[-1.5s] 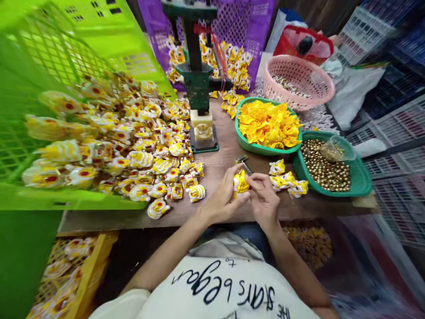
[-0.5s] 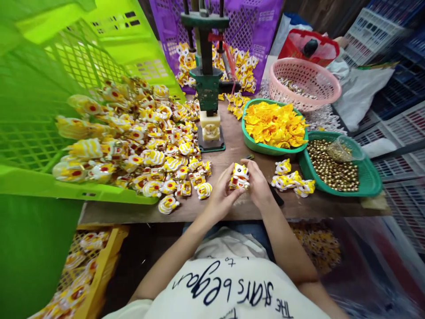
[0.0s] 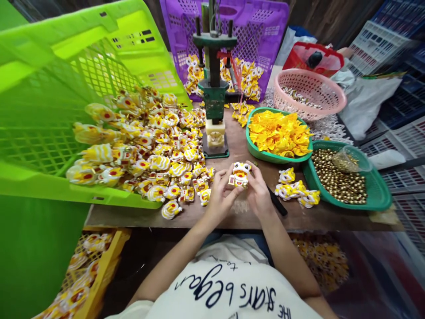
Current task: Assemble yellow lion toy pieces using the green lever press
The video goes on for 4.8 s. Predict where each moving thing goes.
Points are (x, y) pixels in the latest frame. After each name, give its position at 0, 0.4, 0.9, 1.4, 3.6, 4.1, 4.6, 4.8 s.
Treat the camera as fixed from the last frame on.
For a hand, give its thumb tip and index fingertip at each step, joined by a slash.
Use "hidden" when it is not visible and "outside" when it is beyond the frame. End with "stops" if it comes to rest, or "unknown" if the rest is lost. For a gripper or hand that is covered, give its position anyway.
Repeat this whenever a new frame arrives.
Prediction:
yellow and white lion toy: (240, 175) (237, 168) (231, 154) (213, 142) (213, 143) (215, 143) (216, 139) (233, 160)
press lever with red handle: (236, 74) (236, 74) (236, 74) (236, 74) (240, 130) (233, 2) (233, 74) (233, 74)
left hand: (244, 186)/(236, 165) (241, 180)/(233, 159) (212, 152)/(210, 141) (211, 125)/(211, 126) unknown
right hand: (248, 174)/(246, 164) (244, 174)/(242, 160) (228, 161)/(235, 148) (211, 148)/(217, 139) (216, 165)/(228, 167) outside/(211, 20) (259, 91)/(255, 93) (257, 155)/(252, 147)

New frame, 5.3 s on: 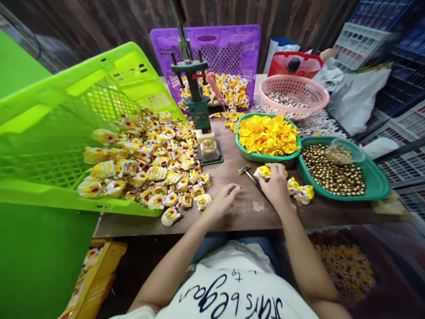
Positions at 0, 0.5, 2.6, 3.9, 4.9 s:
yellow and white lion toy: hidden (211, 171) (252, 203) (227, 194) (227, 190)
left hand: (238, 187)/(241, 189) (213, 171)/(211, 175) (234, 134)/(234, 131) (218, 174)/(229, 171) (226, 171)/(229, 169)
right hand: (260, 175)/(264, 166) (259, 172)/(257, 168) (248, 206)/(253, 193) (223, 202)/(226, 182) (225, 199)/(225, 179)

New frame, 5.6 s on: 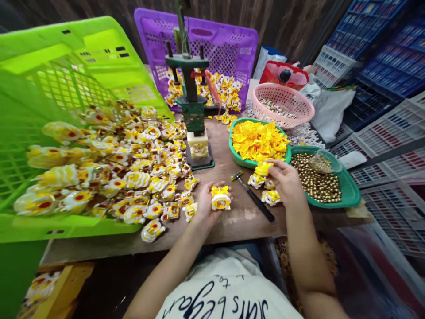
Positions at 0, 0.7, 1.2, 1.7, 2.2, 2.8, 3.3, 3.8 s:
yellow and white lion toy: (220, 200) (229, 211) (232, 211) (234, 212) (234, 204) (224, 190) (216, 184) (199, 156)
yellow plastic shell piece: (264, 168) (231, 198) (233, 201) (236, 203) (234, 202) hidden hidden hidden
left hand: (215, 182)/(224, 182) (228, 186)/(230, 190) (229, 186)/(230, 187) (231, 188)/(231, 188) (249, 208)/(237, 190) (231, 181)/(226, 174) (175, 139)/(179, 138) (188, 145)/(190, 144)
right hand: (266, 166)/(264, 163) (234, 204)/(227, 187) (235, 206)/(230, 190) (238, 207)/(233, 191) (239, 207)/(232, 192) (232, 198)/(227, 181) (227, 183)/(217, 187) (197, 159)/(202, 149)

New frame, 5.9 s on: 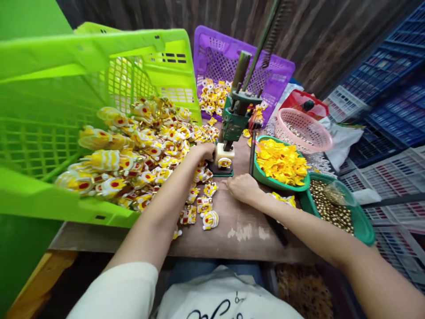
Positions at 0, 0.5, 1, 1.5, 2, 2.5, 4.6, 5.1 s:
yellow and white lion toy: (224, 163) (226, 163) (228, 160) (282, 221) (291, 227) (295, 231) stops
press lever with red handle: (252, 155) (255, 130) (257, 105) stops

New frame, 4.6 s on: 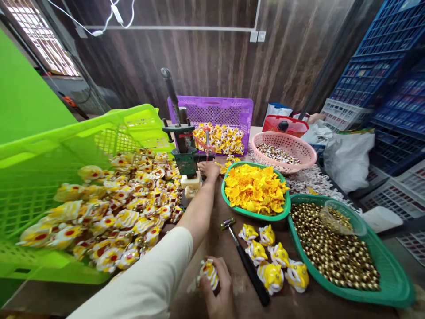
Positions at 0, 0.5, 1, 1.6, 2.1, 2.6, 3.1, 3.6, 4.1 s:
yellow and white lion toy: (209, 274) (211, 271) (214, 270) (182, 284) (200, 265) (195, 272) (204, 259) (198, 265) (198, 265)
small yellow lion face piece: hidden hidden hidden (220, 193) (195, 223) (186, 244) (187, 243) (192, 249) (194, 250)
right hand: (205, 276)/(206, 261) (207, 271)/(208, 257) (211, 269)/(214, 254) (178, 286)/(179, 269) (201, 272)/(206, 249) (191, 275)/(201, 252) (215, 249)/(199, 258) (187, 273)/(202, 250) (192, 273)/(198, 253)

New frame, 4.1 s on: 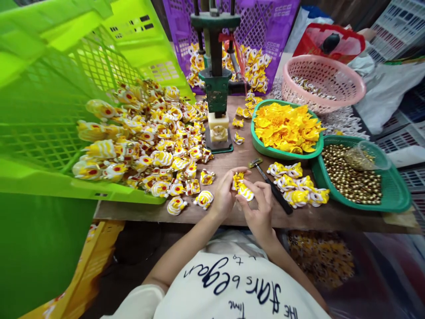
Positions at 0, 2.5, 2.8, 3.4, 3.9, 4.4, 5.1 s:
yellow and white lion toy: (244, 191) hidden hidden (247, 197) (256, 195) (263, 202) (263, 198)
small yellow lion face piece: (238, 181) hidden hidden (252, 183) hidden hidden hidden
yellow plastic shell piece: hidden hidden (251, 185) (267, 188) (261, 183) (270, 187) (267, 189)

